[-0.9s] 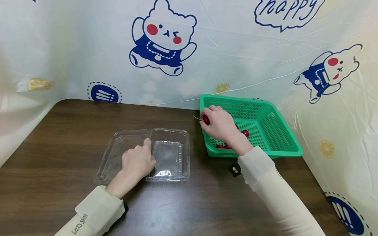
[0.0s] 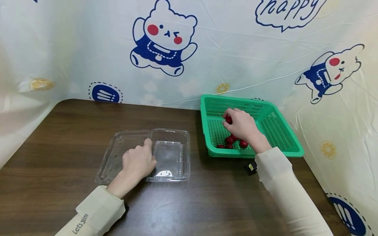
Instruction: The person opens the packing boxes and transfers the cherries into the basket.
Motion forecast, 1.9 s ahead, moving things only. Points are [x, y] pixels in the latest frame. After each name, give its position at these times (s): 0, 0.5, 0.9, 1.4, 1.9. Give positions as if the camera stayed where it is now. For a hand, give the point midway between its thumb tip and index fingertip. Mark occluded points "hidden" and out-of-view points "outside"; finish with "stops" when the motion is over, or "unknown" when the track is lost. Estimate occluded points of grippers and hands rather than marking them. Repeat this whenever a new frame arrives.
dark red cherry with stem: [229, 120] [235, 122] [236, 126] hidden hidden
right hand: [219, 120] [225, 123] [227, 129] [231, 135] [232, 136]

